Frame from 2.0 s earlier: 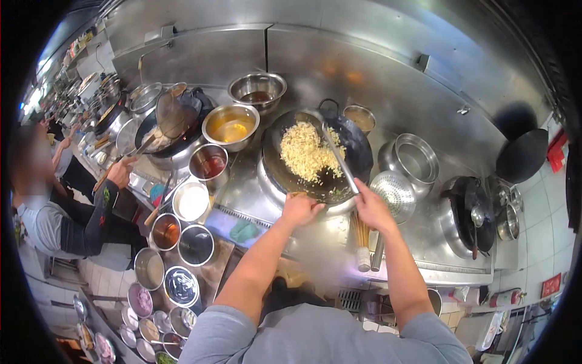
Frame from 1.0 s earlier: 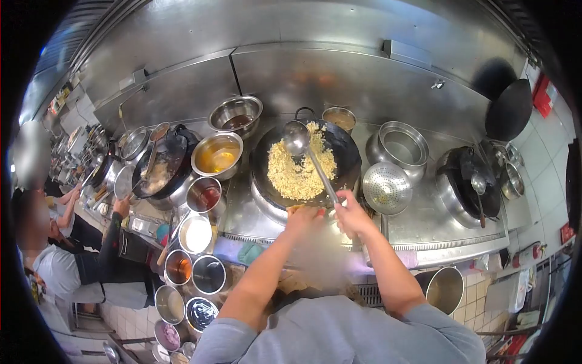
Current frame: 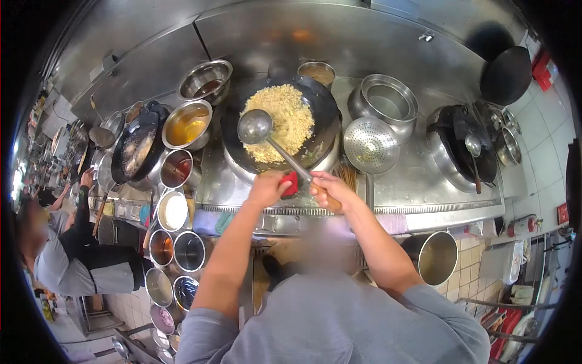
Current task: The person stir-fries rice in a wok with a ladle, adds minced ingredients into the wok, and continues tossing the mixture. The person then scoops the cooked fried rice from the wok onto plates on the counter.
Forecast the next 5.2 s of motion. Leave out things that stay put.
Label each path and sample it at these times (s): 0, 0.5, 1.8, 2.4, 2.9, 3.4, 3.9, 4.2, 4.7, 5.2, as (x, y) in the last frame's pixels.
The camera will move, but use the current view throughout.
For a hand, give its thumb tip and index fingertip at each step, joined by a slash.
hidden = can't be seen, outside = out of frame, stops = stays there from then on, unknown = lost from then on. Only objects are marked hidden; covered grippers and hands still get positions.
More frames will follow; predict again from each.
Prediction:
black wok: (280, 126) (276, 124) (273, 126) (272, 128) (265, 130) (266, 156) (260, 145) (253, 152) (267, 123) (264, 126)
long steel ladle: (286, 157) (306, 160) (316, 118) (311, 143) (305, 183) (283, 150) (296, 185) (294, 158) (313, 137) (279, 128)
fried rice: (280, 123) (271, 122) (272, 124) (271, 141) (259, 138) (255, 106) (249, 156) (244, 111) (260, 128) (243, 132)
left hand: (289, 180)/(281, 179) (290, 182)/(280, 181) (287, 181)/(278, 182) (284, 182)/(277, 182) (293, 191)/(285, 192) (302, 223)/(297, 217) (298, 197)/(287, 196) (300, 223)/(289, 220) (288, 182)/(281, 179) (286, 182)/(279, 178)
right hand: (315, 177)/(311, 172) (340, 191)/(336, 183) (333, 167)/(336, 150) (330, 190)/(329, 168) (378, 267)/(365, 231) (333, 209)/(323, 187) (361, 230)/(346, 210) (346, 222)/(338, 200) (344, 183)/(345, 165) (314, 173)/(314, 158)

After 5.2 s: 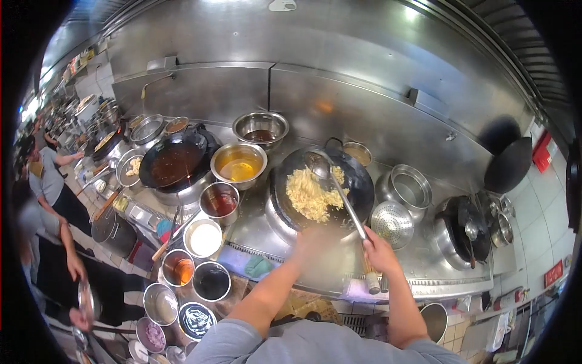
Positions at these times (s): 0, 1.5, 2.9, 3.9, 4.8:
long steel ladle: (343, 197) (354, 218) (351, 210) (348, 206) (353, 221)
red pot-holder cloth: hidden (327, 238) (316, 239) (325, 242) (336, 261)
fried rice: (312, 192) (316, 190) (321, 194) (329, 197) (332, 186)
left hand: (334, 242)/(327, 237) (329, 239)/(324, 236) (412, 278)/(422, 264) (329, 242)/(321, 242) (344, 265)/(339, 262)
right hand: (365, 238)/(364, 227) (367, 248)/(367, 241) (357, 248)/(360, 239) (354, 246)/(358, 231) (384, 264)/(377, 249)

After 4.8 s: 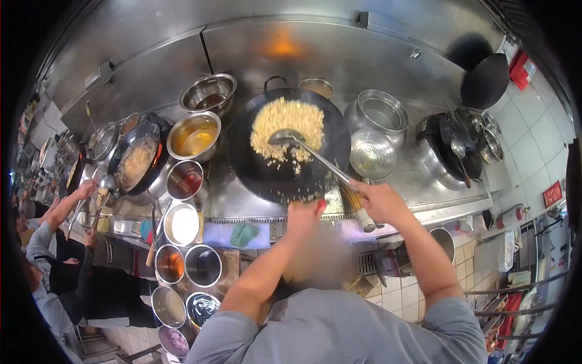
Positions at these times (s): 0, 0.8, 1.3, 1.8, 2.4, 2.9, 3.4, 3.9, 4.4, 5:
black wok: (288, 146) (290, 150) (288, 138) (292, 139) (292, 137) (286, 134) (283, 166) (283, 143) (286, 152) (285, 136)
long steel ladle: (320, 159) (316, 155) (332, 164) (324, 188) (314, 177) (302, 171) (358, 210) (326, 182) (310, 158) (327, 143)
red pot-holder cloth: (318, 207) (303, 193) (295, 185) (286, 189) (287, 191) hidden hidden hidden hidden hidden
fried rice: (287, 127) (281, 122) (282, 133) (289, 132) (283, 132) (278, 134) (278, 170) (281, 138) (277, 127) (271, 139)
left hand: (327, 210)/(320, 208) (328, 212)/(321, 210) (303, 190)/(295, 187) (294, 190)/(284, 184) (291, 190)/(287, 184) (295, 191)/(286, 190) (328, 201)/(310, 202) (320, 204)/(309, 205) (323, 216)/(317, 209) (307, 187)/(299, 186)
right hand: (368, 200)/(356, 185) (363, 205)/(355, 190) (373, 199)/(369, 187) (372, 220)/(366, 204) (355, 207)/(351, 194) (337, 208)/(336, 191) (424, 252)/(408, 223) (376, 227)/(366, 208) (356, 208)/(351, 192) (359, 177)/(356, 163)

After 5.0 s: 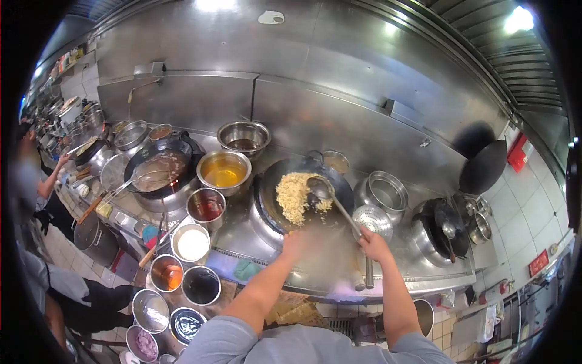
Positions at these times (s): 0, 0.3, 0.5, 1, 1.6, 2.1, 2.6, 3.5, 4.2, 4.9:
black wok: (306, 196) (306, 196) (306, 195) (306, 193) (308, 196) (308, 197) (311, 195) (311, 209) (306, 197) (312, 195)
long steel ladle: (341, 209) (325, 208) (324, 191) (314, 196) (342, 198) (335, 231) (339, 233) (369, 261) (355, 248) (324, 195)
fried rice: (296, 195) (302, 193) (299, 195) (300, 196) (303, 196) (309, 202) (319, 196) (313, 212) (303, 195) (300, 191)
left hand: (316, 242)/(309, 240) (318, 242)/(312, 239) (320, 241)/(313, 240) (317, 240)/(310, 238) (310, 241)/(302, 240) (309, 241)/(301, 241) (316, 243)/(309, 243) (334, 259)/(324, 260) (322, 242)/(314, 240) (320, 242)/(311, 239)
right hand: (362, 241)/(361, 230) (337, 232)/(339, 226) (346, 228)/(347, 214) (330, 228)/(329, 224) (349, 231)/(352, 222) (356, 263)/(353, 247) (367, 281)/(365, 260) (409, 286)/(401, 272) (389, 283)/(385, 268) (343, 225)/(342, 210)

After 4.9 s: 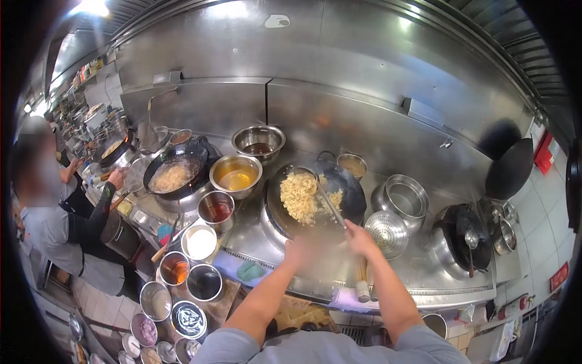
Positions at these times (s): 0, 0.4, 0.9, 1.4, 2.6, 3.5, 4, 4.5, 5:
black wok: (316, 200) (315, 202) (317, 203) (317, 205) (320, 205) (311, 227) (308, 208) (308, 217) (314, 201)
long steel ladle: (327, 200) (320, 207) (331, 210) (333, 210) (335, 240) (363, 267) (350, 253) (336, 225) (342, 212)
red pot-holder cloth: hidden hidden hidden hidden (314, 250) (335, 262) (323, 254) (320, 249) (317, 245)
fried rice: (303, 196) (309, 200) (312, 202) (313, 203) (322, 206) (305, 232) (306, 207) (309, 182) (309, 197)
left hand: (321, 248)/(314, 245) (322, 249)/(313, 246) (321, 248)/(312, 247) (319, 249)/(310, 248) (315, 248)/(310, 244) (338, 260)/(329, 257) (330, 259)/(323, 259) (332, 273)/(326, 270) (321, 248)/(315, 247)
right hand: (346, 232)/(347, 217) (335, 242)/(335, 230) (343, 245)/(343, 231) (347, 240)/(349, 227) (360, 277)/(356, 259) (413, 309)/(405, 290) (391, 293)/(385, 276) (367, 279)/(364, 264) (365, 249)/(366, 238)

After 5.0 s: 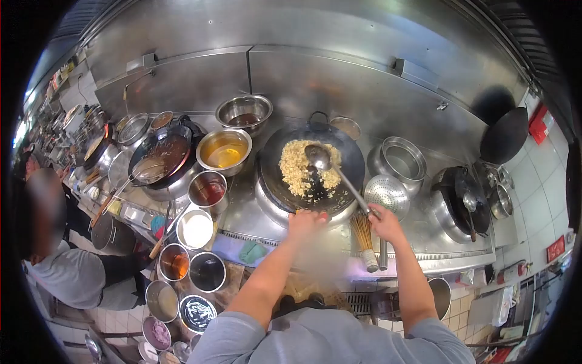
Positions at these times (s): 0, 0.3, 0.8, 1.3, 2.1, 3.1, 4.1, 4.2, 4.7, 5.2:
black wok: (312, 170) (312, 170) (313, 173) (315, 173) (319, 174) (315, 177) (311, 187) (310, 174) (311, 168) (314, 170)
long steel ladle: (344, 180) (329, 178) (323, 183) (331, 183) (356, 179) (361, 230) (357, 231) (337, 205) (354, 221) (329, 174)
fried rice: (307, 167) (308, 166) (305, 172) (310, 172) (315, 172) (315, 174) (302, 192) (307, 171) (309, 169) (306, 166)
left hand: (325, 220)/(317, 219) (324, 220)/(317, 219) (322, 220)/(314, 219) (319, 221)/(312, 218) (313, 221)/(307, 217) (329, 229)/(318, 232) (342, 228)/(330, 230) (335, 235)/(328, 232) (327, 220)/(320, 217) (327, 220)/(319, 217)
right hand: (372, 218)/(371, 206) (342, 212)/(346, 200) (340, 215)/(337, 210) (349, 218)/(349, 209) (381, 218)/(379, 203) (408, 287)/(401, 262) (403, 266)/(392, 246) (374, 248)/(368, 230) (380, 250)/(377, 234) (346, 206)/(346, 196)

